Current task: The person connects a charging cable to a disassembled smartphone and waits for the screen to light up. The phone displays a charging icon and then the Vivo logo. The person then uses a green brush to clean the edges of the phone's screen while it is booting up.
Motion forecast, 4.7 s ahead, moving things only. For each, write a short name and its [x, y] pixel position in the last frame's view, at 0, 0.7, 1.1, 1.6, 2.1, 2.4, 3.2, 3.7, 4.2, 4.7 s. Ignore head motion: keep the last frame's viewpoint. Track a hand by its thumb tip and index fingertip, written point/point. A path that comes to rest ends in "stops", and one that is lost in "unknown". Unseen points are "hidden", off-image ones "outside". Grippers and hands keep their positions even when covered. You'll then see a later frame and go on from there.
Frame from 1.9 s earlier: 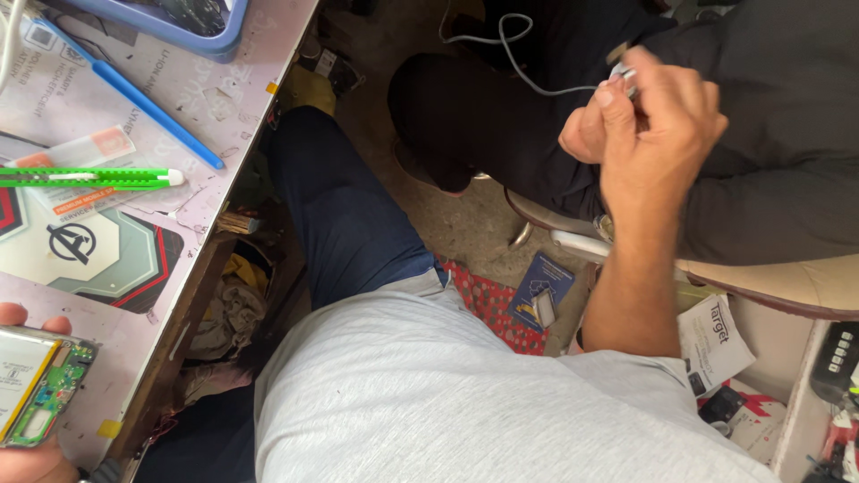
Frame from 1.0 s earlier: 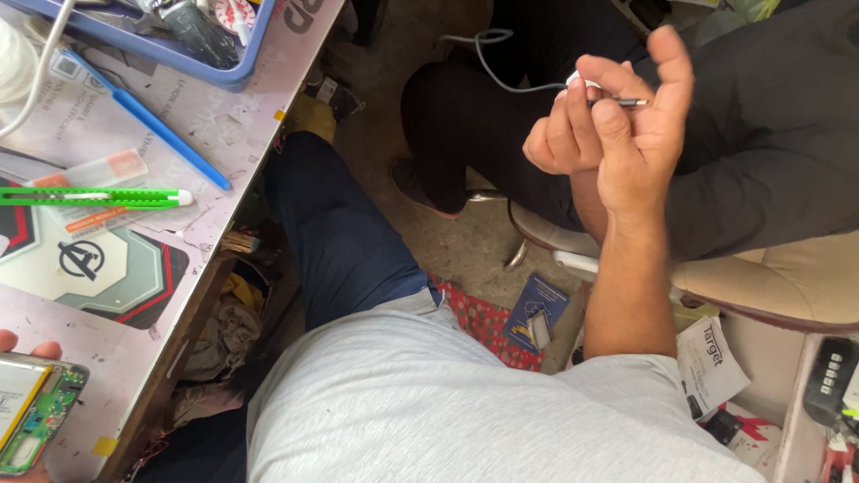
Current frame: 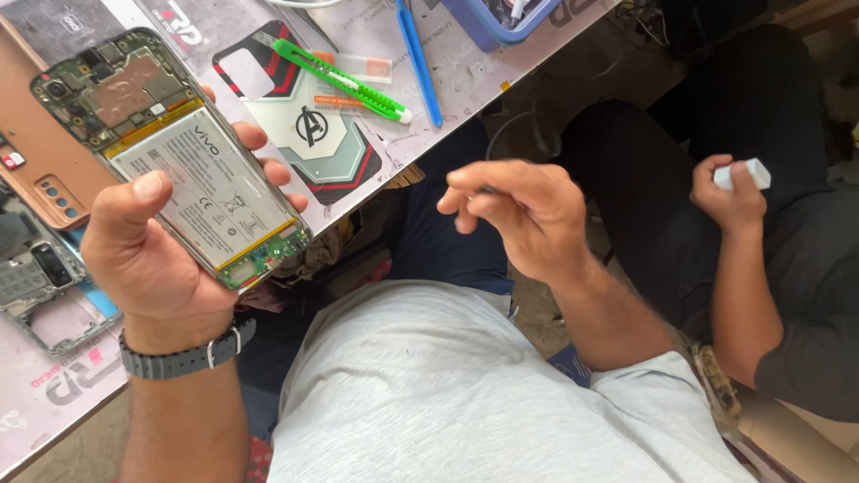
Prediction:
disassembled Vivo smartphone: [172, 164] [313, 219] [369, 247] [350, 244] [309, 226] [246, 167] [257, 146] [255, 145] [174, 156] [220, 151]
dark charging cable: [507, 126] [451, 197] [437, 190] [446, 138] [478, 136] [467, 156] [482, 148] [473, 153] [477, 147] [467, 162]
left hand: [147, 187]/[202, 118] [324, 262]/[364, 191] [377, 285]/[411, 210] [371, 283]/[405, 206] [280, 242]/[353, 155] [129, 147]/[254, 98] [221, 135]/[245, 123] [222, 131]/[245, 122] [49, 176]/[233, 119] [137, 138]/[236, 80]
right hand: [466, 198]/[454, 180] [469, 172]/[426, 182] [462, 176]/[406, 164] [441, 223]/[453, 190] [440, 200]/[439, 175] [413, 259]/[401, 220] [378, 250]/[383, 235] [340, 246]/[338, 237] [348, 243]/[344, 227] [361, 228]/[354, 217]

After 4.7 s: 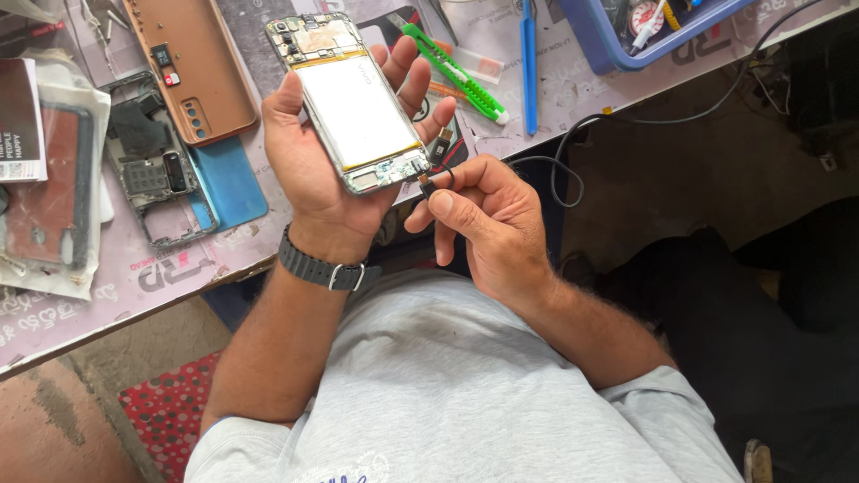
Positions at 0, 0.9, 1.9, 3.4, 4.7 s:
disassembled Vivo smartphone: [346, 102] [355, 111] [350, 87] [359, 74] [350, 61]
dark charging cable: [557, 160] [549, 160] [557, 152] [586, 144] [579, 146]
left hand: [290, 74]/[376, 45] [322, 99]/[381, 42] [339, 102]/[365, 31] [394, 126]/[349, 42] [413, 133]/[358, 64]
right hand: [444, 197]/[439, 187] [438, 191]/[435, 193] [450, 156]/[461, 140] [446, 177]/[442, 155] [452, 157]/[454, 161]

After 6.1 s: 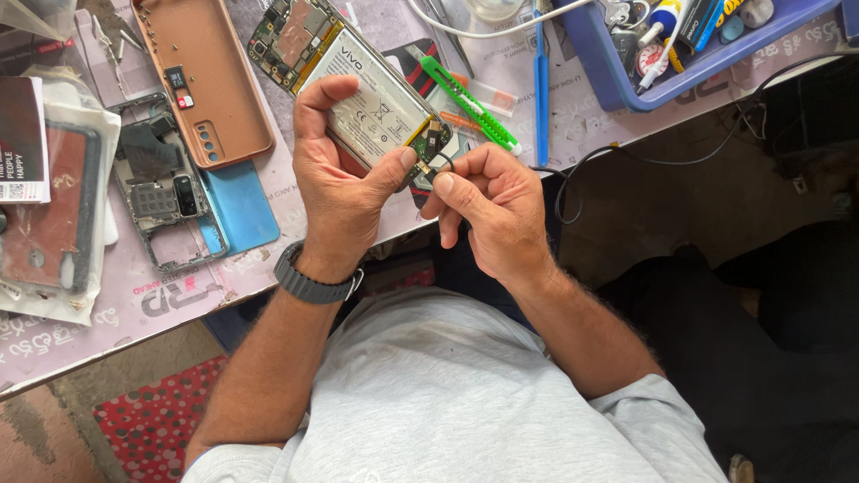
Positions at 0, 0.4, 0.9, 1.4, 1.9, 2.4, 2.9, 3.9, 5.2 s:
disassembled Vivo smartphone: [350, 87] [355, 89] [355, 86] [351, 89] [353, 92] [392, 52] [453, 8] [493, 10] [494, 11]
dark charging cable: [568, 174] [566, 177] [565, 177] [561, 178] [581, 175] [520, 207] [536, 227] [540, 232] [542, 230]
left hand: [414, 153]/[355, 93] [414, 158]/[361, 93] [415, 160]/[364, 93] [413, 162]/[361, 96] [382, 151]/[371, 91] [391, 204]/[301, 87] [421, 187]/[393, 137] [424, 188]/[397, 138] [430, 186]/[402, 139]
right hand: [450, 177]/[448, 181] [450, 181]/[450, 184] [449, 185]/[448, 186] [447, 186]/[446, 186] [401, 206]/[424, 130] [476, 162]/[448, 80] [586, 123]/[478, 112] [604, 120]/[490, 101] [607, 125]/[496, 112]

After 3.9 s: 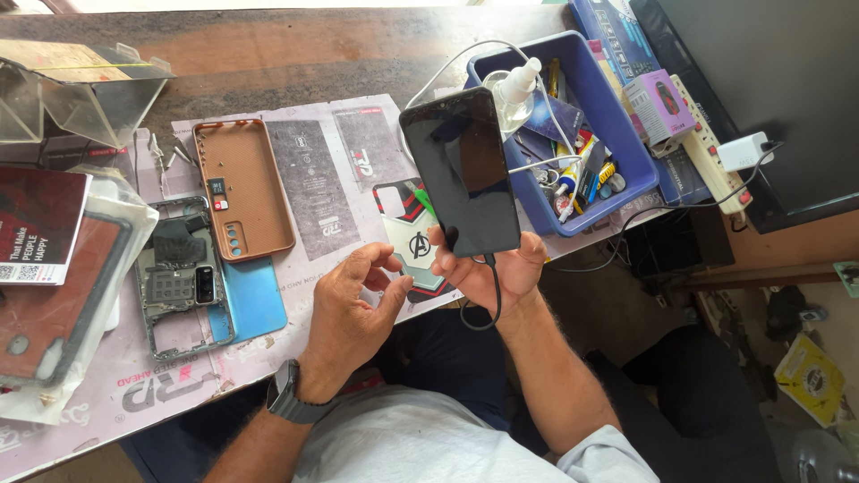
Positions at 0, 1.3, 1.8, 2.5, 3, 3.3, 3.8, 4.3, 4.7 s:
right hand: [530, 239]/[458, 224] [532, 242]/[461, 231] [531, 237]/[473, 244] [533, 241]/[466, 236] [533, 240]/[461, 228] [534, 239]/[456, 223] [533, 243]/[454, 224] [531, 245]/[457, 228] [532, 244]/[463, 232]

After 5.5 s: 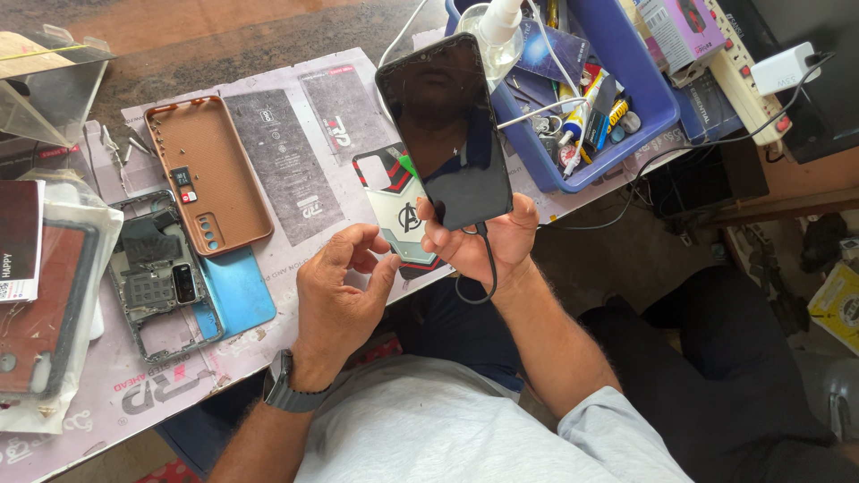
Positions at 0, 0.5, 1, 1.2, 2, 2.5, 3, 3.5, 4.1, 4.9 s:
right hand: [520, 195]/[449, 194] [522, 197]/[447, 200] [523, 197]/[452, 200] [528, 197]/[463, 216] [529, 201]/[446, 196] stops

